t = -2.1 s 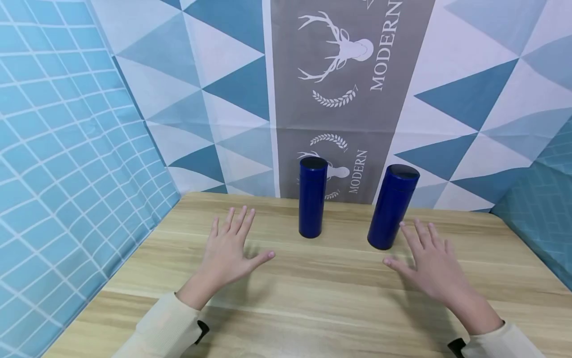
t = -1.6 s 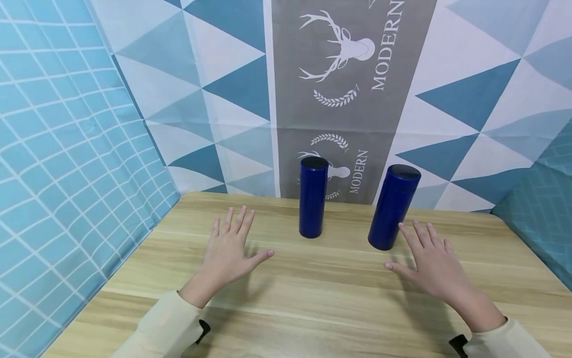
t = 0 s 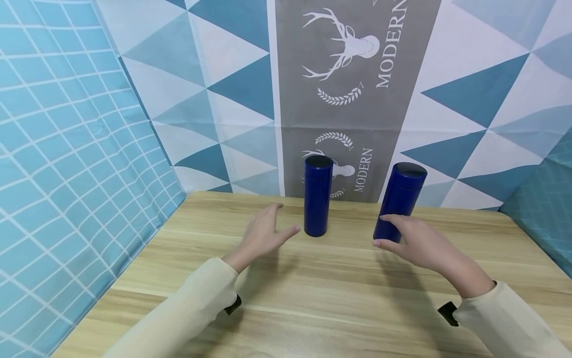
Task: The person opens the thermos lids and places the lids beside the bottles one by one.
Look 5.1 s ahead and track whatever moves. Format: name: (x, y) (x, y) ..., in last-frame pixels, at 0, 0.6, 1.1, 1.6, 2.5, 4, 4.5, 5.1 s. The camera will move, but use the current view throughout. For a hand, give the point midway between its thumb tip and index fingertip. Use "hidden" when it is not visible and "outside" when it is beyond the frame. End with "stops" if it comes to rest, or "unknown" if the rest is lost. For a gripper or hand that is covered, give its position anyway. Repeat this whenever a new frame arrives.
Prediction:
blue thermos bottle: (316, 200) (316, 200) (316, 200) (316, 200) (317, 203) (328, 221) (334, 236) (332, 251)
blue thermos lid with black top: (319, 164) (319, 164) (319, 164) (319, 164) (319, 168) (334, 180) (341, 197) (339, 213)
left hand: (286, 215) (296, 205) (306, 198) (309, 196) (312, 203) (328, 226) (330, 241) (328, 254)
right hand: (374, 231) (360, 213) (346, 190) (333, 173) (313, 164) (328, 177) (334, 195) (334, 212)

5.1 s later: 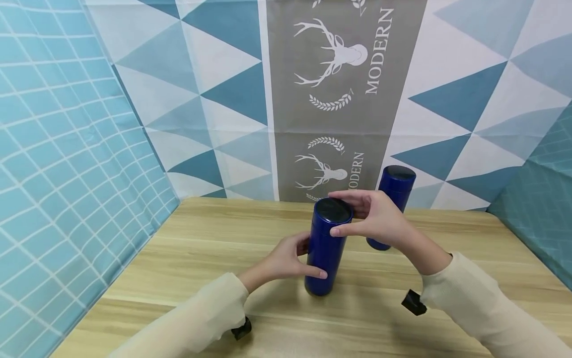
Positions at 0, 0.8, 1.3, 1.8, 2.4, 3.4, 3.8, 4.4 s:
blue thermos lid with black top: (332, 215) (323, 219) stops
right hand: (326, 214) (318, 220) (315, 219) (316, 219) (310, 215) stops

